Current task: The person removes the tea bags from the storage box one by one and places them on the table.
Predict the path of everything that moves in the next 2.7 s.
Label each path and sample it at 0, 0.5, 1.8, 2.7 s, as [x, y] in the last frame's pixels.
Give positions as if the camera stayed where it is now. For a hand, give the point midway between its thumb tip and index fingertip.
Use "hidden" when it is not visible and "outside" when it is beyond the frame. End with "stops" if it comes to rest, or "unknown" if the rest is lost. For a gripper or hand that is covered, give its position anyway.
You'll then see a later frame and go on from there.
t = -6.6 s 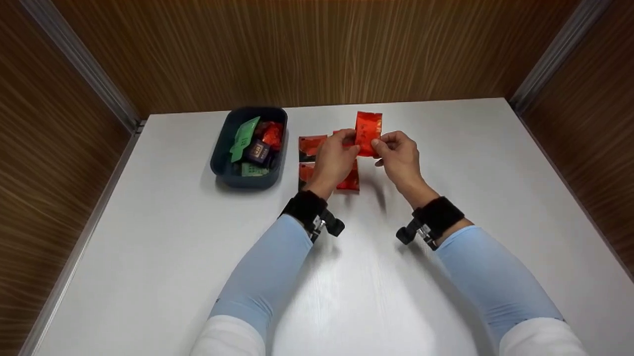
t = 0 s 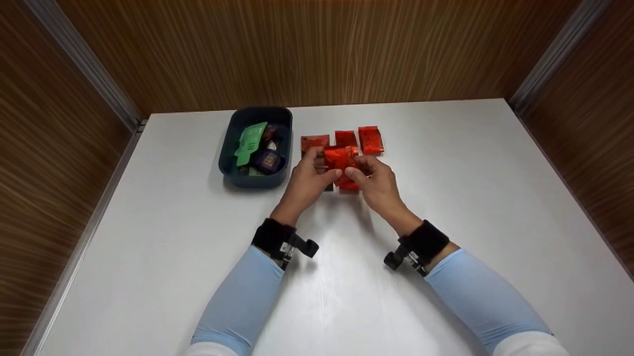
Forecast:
shiny red tea bag: [341, 161] [347, 166] [375, 172] [375, 171]
left hand: [341, 157] [348, 163] [362, 188] [337, 170]
right hand: [354, 164] [363, 171] [393, 175] [390, 163]

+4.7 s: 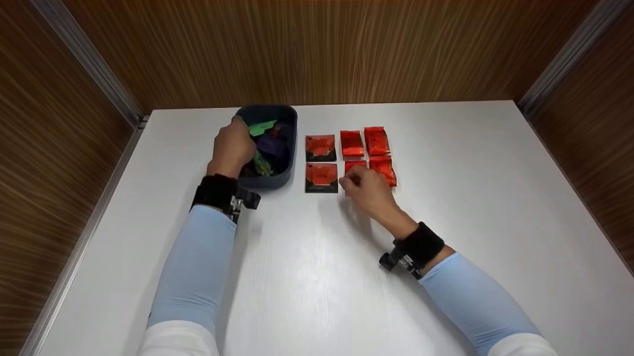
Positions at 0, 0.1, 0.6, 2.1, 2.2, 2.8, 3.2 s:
green leaf-patterned tea bag: [262, 163] [260, 162] [265, 118] [361, 172] [364, 172] [404, 142] [411, 137]
left hand: [247, 127] [246, 123] [260, 108] [354, 177] [356, 176] [369, 168] [363, 171]
right hand: [349, 180] [349, 180] [352, 179] [376, 173] [376, 176] [419, 144] [428, 137]

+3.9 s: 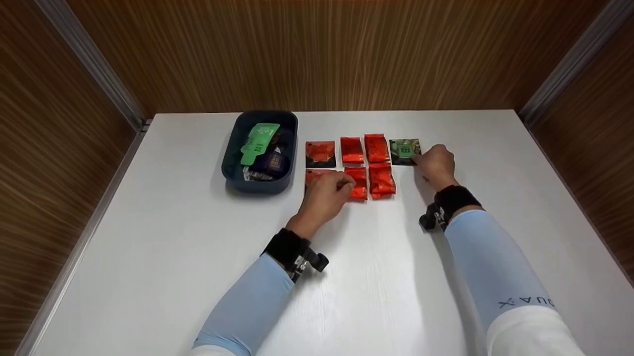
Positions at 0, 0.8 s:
left hand: [358, 182] [318, 163]

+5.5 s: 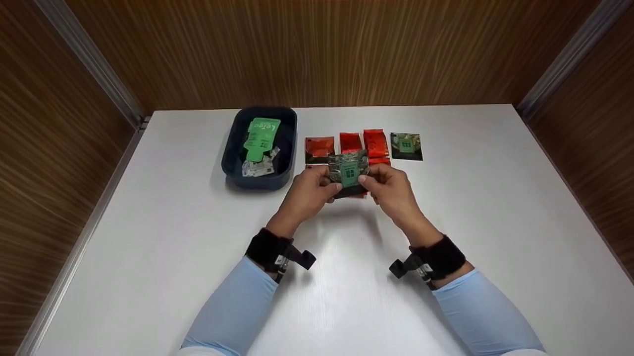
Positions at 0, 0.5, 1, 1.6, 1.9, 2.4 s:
dark green patterned tea bag: [349, 173] [418, 151] [413, 172] [411, 176] stops
left hand: [345, 182] [341, 182] [340, 183] [341, 185] [341, 185] [332, 177]
right hand: [367, 175] [434, 146] [430, 167] [430, 179] [429, 179] [432, 171]

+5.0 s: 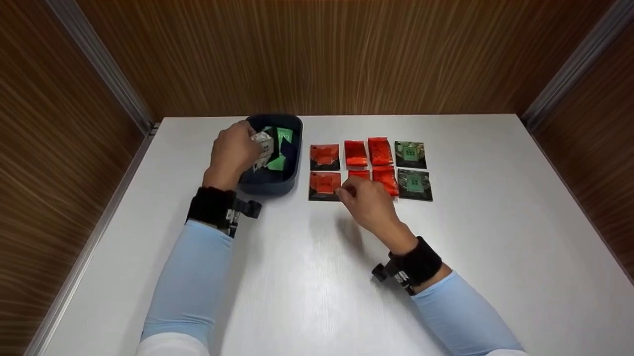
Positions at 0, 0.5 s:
white and black patterned tea bag: [263, 149] [317, 183]
left hand: [259, 141] [319, 172]
right hand: [344, 190] [346, 177]

